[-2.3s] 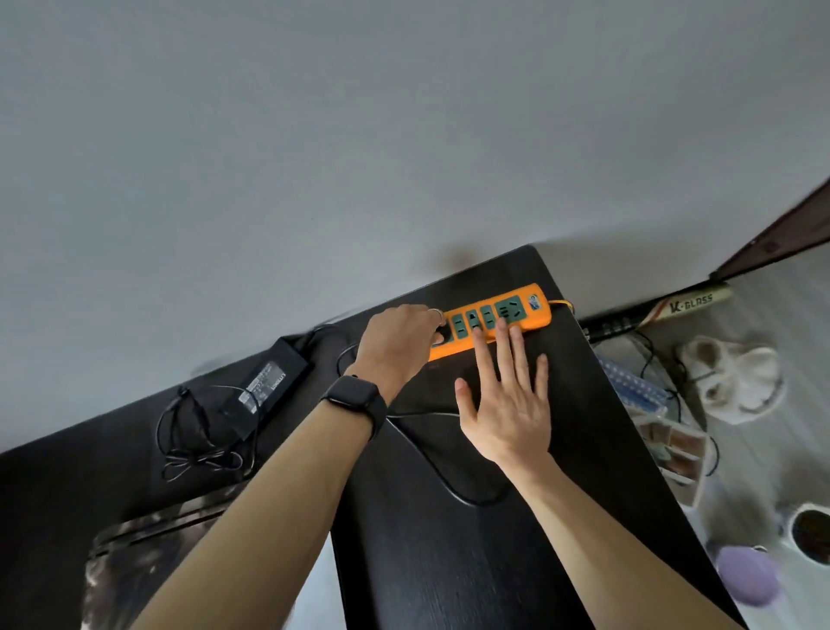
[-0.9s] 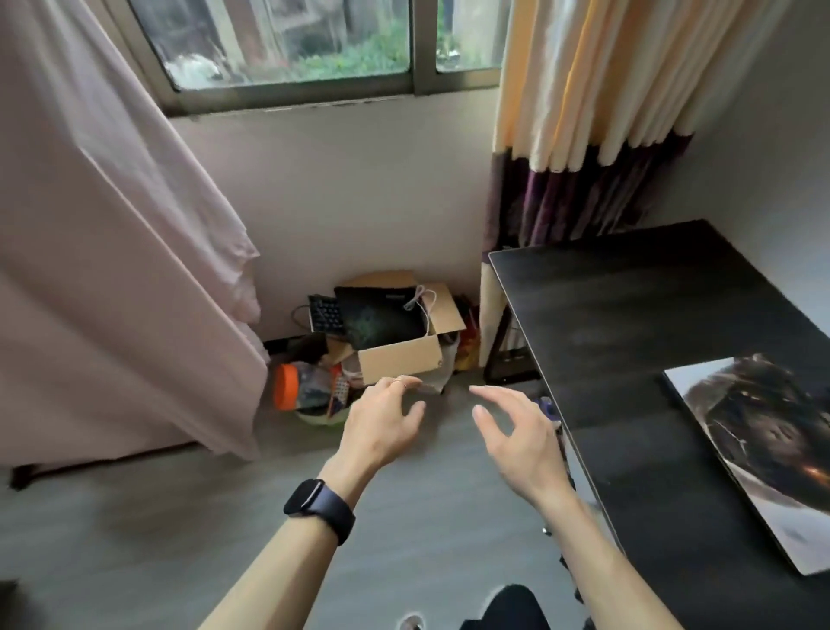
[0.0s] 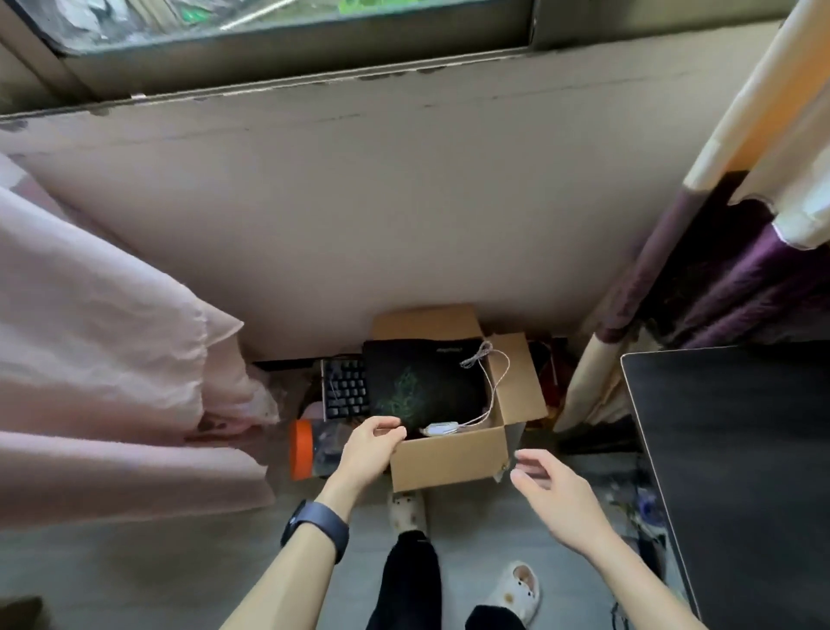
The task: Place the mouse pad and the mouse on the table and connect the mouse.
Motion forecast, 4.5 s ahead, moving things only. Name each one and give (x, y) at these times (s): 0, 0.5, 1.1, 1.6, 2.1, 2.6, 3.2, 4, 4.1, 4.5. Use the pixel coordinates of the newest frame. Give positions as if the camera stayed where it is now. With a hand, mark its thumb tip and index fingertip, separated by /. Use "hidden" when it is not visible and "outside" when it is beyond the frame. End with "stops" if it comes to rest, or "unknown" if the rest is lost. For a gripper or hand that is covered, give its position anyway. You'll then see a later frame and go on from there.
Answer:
black mouse pad with green pattern: (423, 382) (418, 382) (428, 373) (461, 322) outside hidden hidden outside outside outside
white wired mouse: (441, 427) (443, 405) (438, 399) (492, 392) outside hidden hidden hidden hidden hidden
left hand: (405, 431)/(405, 425) (389, 370)/(363, 379) (398, 374)/(392, 375) (444, 327)/(439, 326) outside unknown
right hand: (513, 472)/(510, 456) (475, 399)/(474, 399) (472, 386)/(465, 402) (541, 407)/(523, 423) outside unknown

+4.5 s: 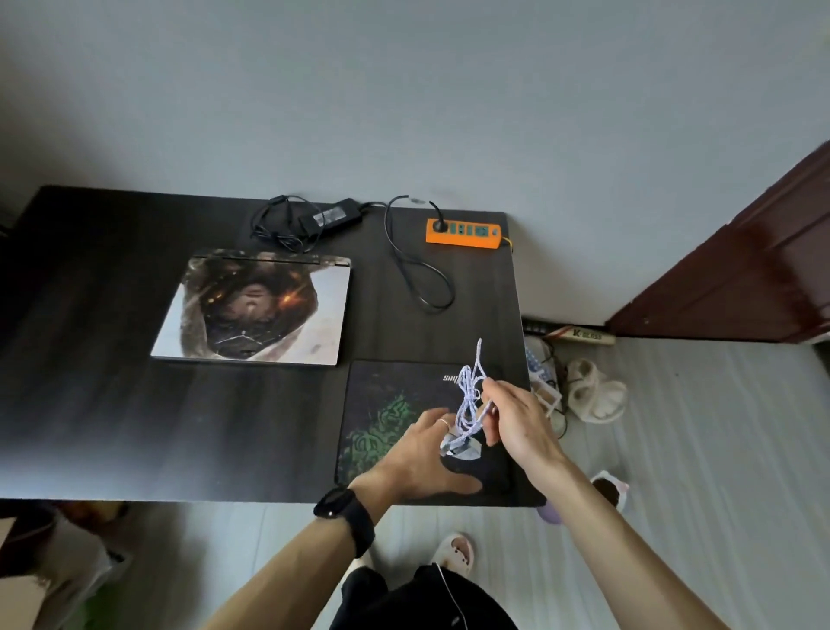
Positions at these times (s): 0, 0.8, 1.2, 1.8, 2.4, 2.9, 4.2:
white wired mouse: (462, 446) (444, 477) (425, 426) (435, 420) stops
left hand: (475, 481)/(469, 429) (338, 390)/(347, 421) (314, 415)/(317, 432) (341, 417)/(342, 421) (350, 386)/(344, 395) (372, 366)/(368, 382) (323, 289)/(325, 294)
right hand: (487, 380)/(487, 412) (424, 464)/(446, 472) (417, 412)/(440, 419) (491, 409)/(496, 418) (498, 403)/(506, 408) (378, 342)/(378, 350) (352, 300)/(349, 303)

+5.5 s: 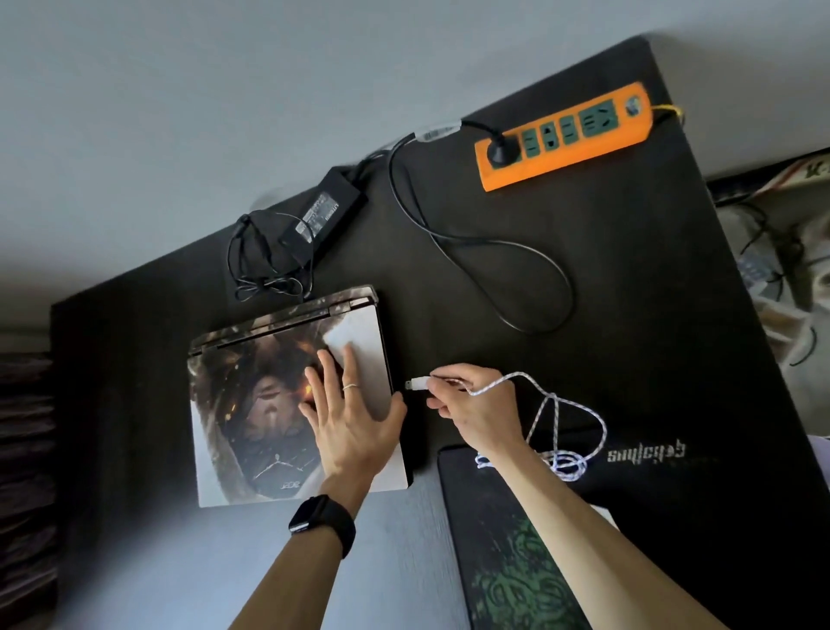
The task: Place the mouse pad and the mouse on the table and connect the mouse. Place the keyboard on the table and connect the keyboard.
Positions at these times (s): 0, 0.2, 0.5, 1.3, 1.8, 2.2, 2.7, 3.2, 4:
left hand: (399, 395)/(345, 350) (398, 397)/(347, 353) (393, 396)/(345, 352) (380, 393)/(345, 354) (383, 396)/(347, 356) (385, 397)/(349, 358) (375, 481)/(367, 427) outside outside
right hand: (433, 380)/(429, 379) (429, 385)/(422, 385) (426, 382)/(418, 382) (422, 382)/(415, 382) (417, 387)/(413, 386) (416, 394)/(428, 389) (416, 437)/(410, 444) outside outside

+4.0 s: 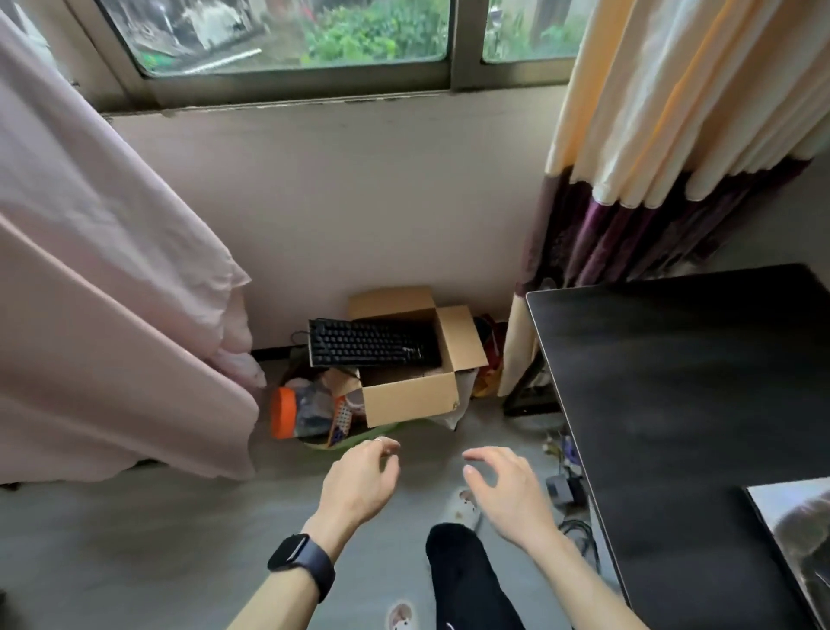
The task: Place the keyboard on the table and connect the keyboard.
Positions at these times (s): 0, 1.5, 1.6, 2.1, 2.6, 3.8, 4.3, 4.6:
black wired keyboard: (372, 343) (362, 344) (360, 348) (354, 310) (416, 316) (669, 611) (672, 603) (673, 603)
left hand: (394, 455)/(399, 441) (333, 330)/(323, 323) (336, 333)/(325, 328) (336, 294)/(333, 284) (376, 301)/(382, 281) (690, 506)/(699, 501) (694, 501)/(702, 485) (689, 499)/(697, 484)
right hand: (469, 467)/(462, 455) (343, 367)/(339, 367) (348, 370)/(345, 369) (387, 337)/(406, 326) (668, 542)/(643, 556) outside outside outside

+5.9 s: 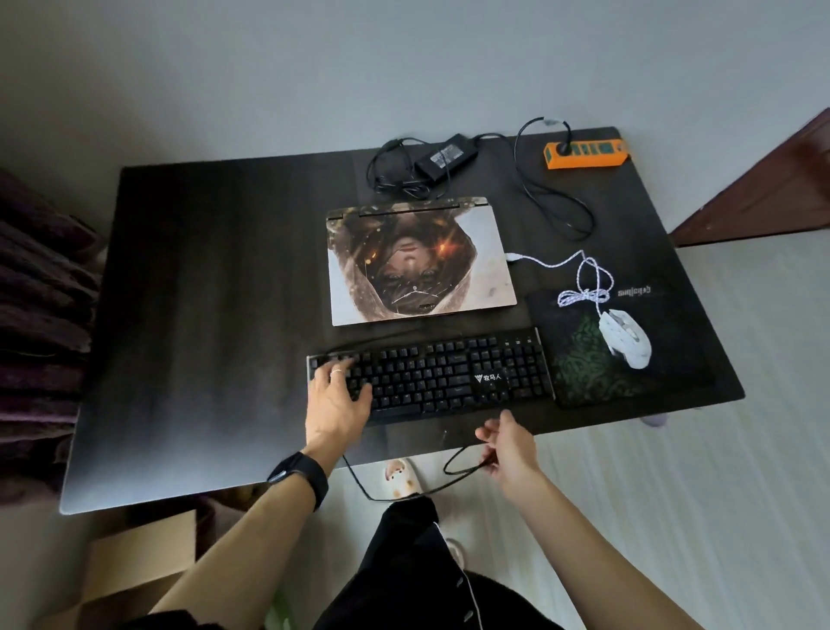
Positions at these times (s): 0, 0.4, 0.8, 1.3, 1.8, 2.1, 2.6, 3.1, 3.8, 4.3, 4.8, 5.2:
left hand: (367, 385)/(350, 363) (455, 474)/(449, 495) (330, 435)/(341, 452) (72, 142)/(82, 149) (166, 264)/(175, 283) (196, 293)/(220, 310) (112, 219)/(144, 239) (230, 280)/(236, 278) (241, 296)/(247, 287) (224, 288)/(238, 282) (246, 297)/(254, 286) (277, 280)/(297, 282)
right hand: (501, 416)/(484, 427) (418, 518)/(416, 521) (426, 423)/(400, 445) (215, 287)/(212, 312) (261, 247)/(239, 250) (252, 304)/(237, 305) (278, 290)/(309, 287) (283, 302)/(284, 295) (247, 284)/(241, 277) (227, 281)/(224, 262) (248, 283)/(250, 277) (333, 268)/(337, 257)

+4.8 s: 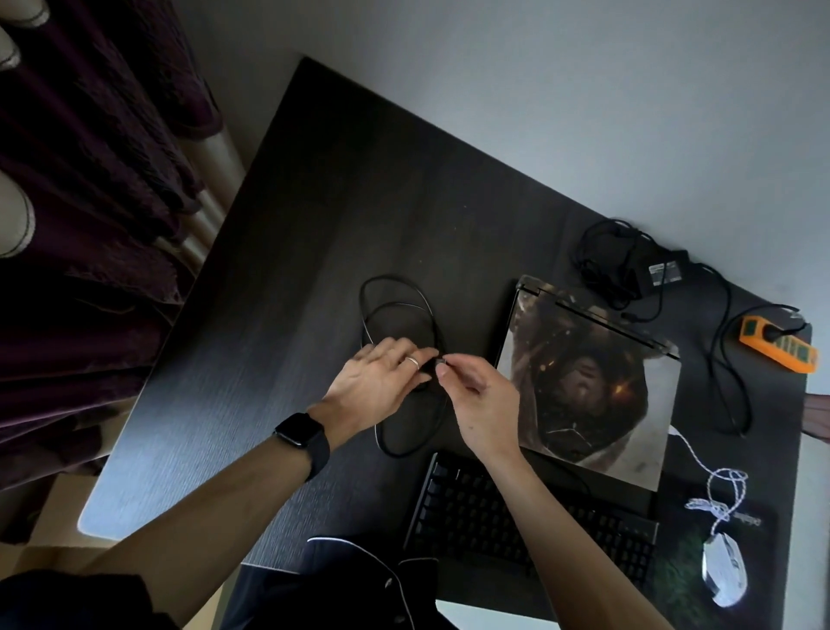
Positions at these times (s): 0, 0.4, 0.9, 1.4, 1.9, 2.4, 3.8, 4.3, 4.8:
left hand: (422, 371)/(427, 351) (452, 353)/(461, 353) (463, 353)/(482, 342) (476, 352)/(482, 345) (480, 352)/(485, 345) (480, 356)/(487, 348) (486, 359)/(481, 345) (477, 348)/(467, 344) (452, 406)/(462, 378)
right hand: (442, 369)/(444, 358) (512, 366)/(521, 354) (519, 357)/(524, 349) (519, 356)/(524, 349) (518, 358)/(524, 351) (521, 359)/(524, 352) (518, 358)/(520, 352) (519, 356)/(519, 350) (511, 429)/(516, 406)

